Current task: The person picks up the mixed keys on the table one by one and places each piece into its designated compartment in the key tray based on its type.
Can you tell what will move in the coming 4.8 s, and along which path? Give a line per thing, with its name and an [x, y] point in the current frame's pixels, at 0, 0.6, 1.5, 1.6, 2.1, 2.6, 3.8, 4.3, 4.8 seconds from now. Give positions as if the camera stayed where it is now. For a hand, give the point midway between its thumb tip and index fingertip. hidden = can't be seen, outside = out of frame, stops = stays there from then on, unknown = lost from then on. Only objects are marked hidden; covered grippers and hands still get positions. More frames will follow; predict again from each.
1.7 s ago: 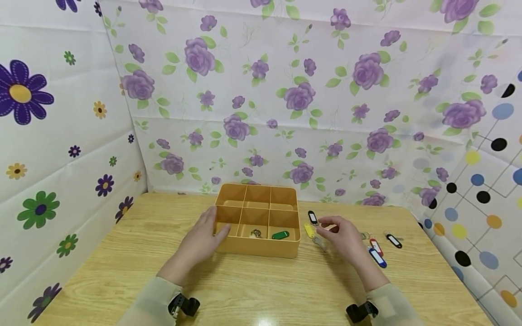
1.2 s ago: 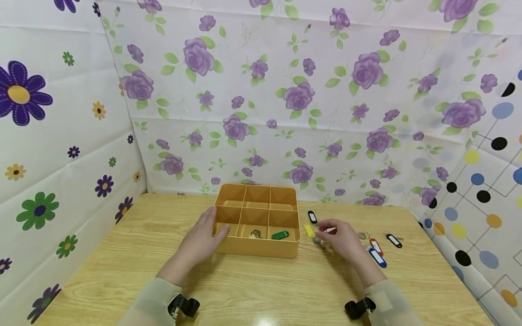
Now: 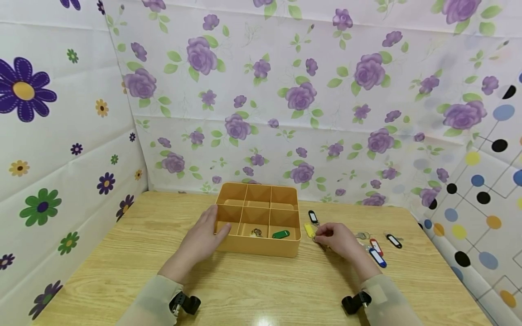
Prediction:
key with yellow tag: [312, 232] [311, 231] [313, 227] [318, 228] [319, 227] [322, 228] [309, 212] [300, 206] [293, 203]
right hand: [311, 234] [311, 236] [315, 223] [315, 221] [316, 218] [315, 214] [309, 211] [304, 207] [297, 204]

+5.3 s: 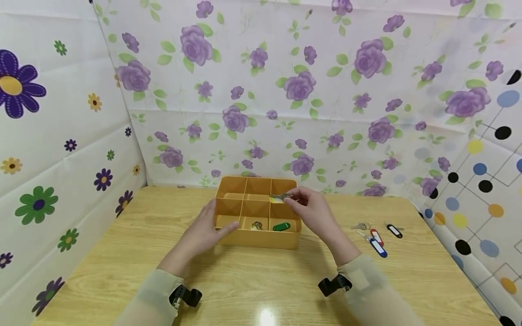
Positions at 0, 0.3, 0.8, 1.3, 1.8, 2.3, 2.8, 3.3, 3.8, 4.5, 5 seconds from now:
orange compartment tray: [258, 212] [258, 212] [258, 212] [258, 209] [266, 213] [266, 214] stops
key with yellow tag: [277, 198] [270, 201] [264, 205] [262, 202] [260, 205] [253, 231] stops
right hand: [281, 198] [274, 199] [268, 203] [267, 202] [266, 206] [265, 210] [284, 205] [290, 205] [291, 204] [313, 198] [319, 201]

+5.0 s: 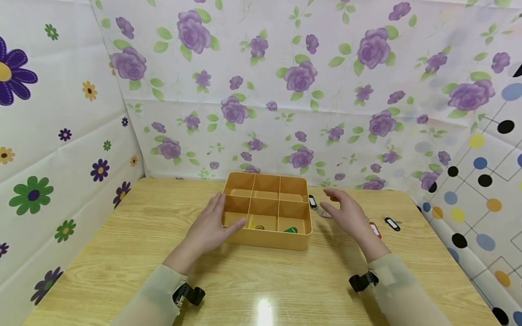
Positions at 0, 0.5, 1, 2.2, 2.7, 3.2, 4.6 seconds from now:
right hand: [318, 195] [316, 198] [314, 200] [311, 207] [312, 210] [312, 211] [317, 212]

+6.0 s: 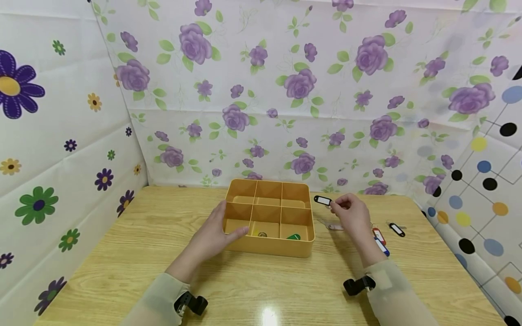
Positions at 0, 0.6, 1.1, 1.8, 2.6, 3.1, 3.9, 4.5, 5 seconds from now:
key with black tag: [322, 200] [320, 195] [314, 191] [302, 194] hidden hidden hidden hidden hidden
right hand: [328, 202] [325, 198] [319, 196] [309, 198] [305, 197] [309, 196] [334, 196] [359, 201] [375, 206]

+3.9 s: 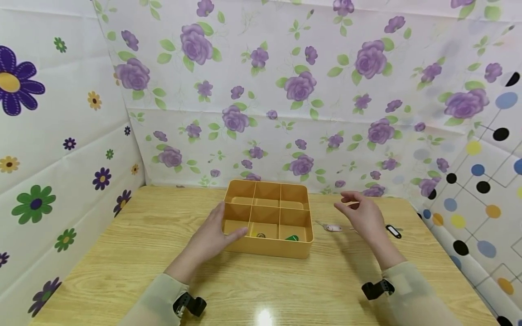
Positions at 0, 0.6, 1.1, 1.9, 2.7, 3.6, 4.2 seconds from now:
right hand: [333, 197] [357, 203] [373, 208] [394, 220] [393, 226] [395, 229] [395, 230]

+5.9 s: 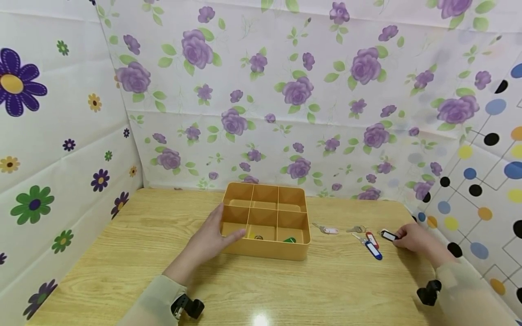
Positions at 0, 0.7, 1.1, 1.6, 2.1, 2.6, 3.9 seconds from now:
key with black tag: [389, 235] [387, 233] [385, 222] [369, 213] [351, 206] [334, 203] [301, 200]
right hand: [390, 239] [385, 235] [381, 226] [364, 218] [347, 210] [330, 207] [300, 205]

